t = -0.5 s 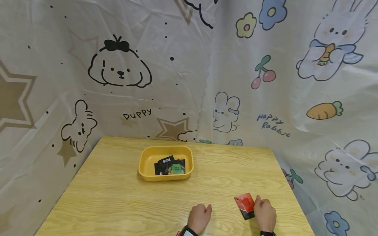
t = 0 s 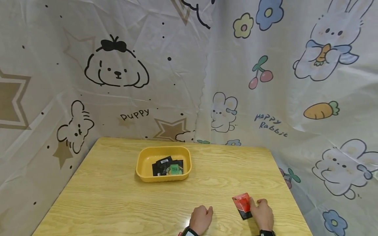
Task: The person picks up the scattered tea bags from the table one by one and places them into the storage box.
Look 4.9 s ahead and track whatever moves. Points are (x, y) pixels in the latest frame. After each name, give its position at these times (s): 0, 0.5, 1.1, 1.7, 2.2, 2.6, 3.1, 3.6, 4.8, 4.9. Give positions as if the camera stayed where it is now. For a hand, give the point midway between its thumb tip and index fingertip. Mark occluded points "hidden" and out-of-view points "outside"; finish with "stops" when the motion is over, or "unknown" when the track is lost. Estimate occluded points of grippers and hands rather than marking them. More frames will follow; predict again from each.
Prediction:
red and black tea bag: (242, 205) (243, 205) (240, 203) (238, 204) (237, 205) (235, 206) (234, 207) (230, 205) (203, 193) (201, 192)
left hand: (205, 209) (216, 213) (228, 210) (228, 211) (229, 209) (228, 205) (225, 204) (222, 202) (196, 192) (193, 190)
right hand: (248, 197) (247, 198) (243, 200) (241, 202) (240, 203) (238, 203) (233, 205) (230, 203) (203, 191) (201, 189)

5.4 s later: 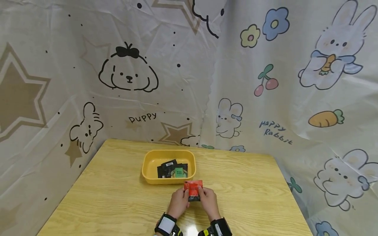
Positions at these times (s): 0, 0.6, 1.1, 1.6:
red and black tea bag: (193, 191) (185, 187) (181, 185) (178, 177)
left hand: (186, 189) (177, 186) (173, 183) (170, 178)
right hand: (194, 188) (186, 185) (182, 183) (180, 176)

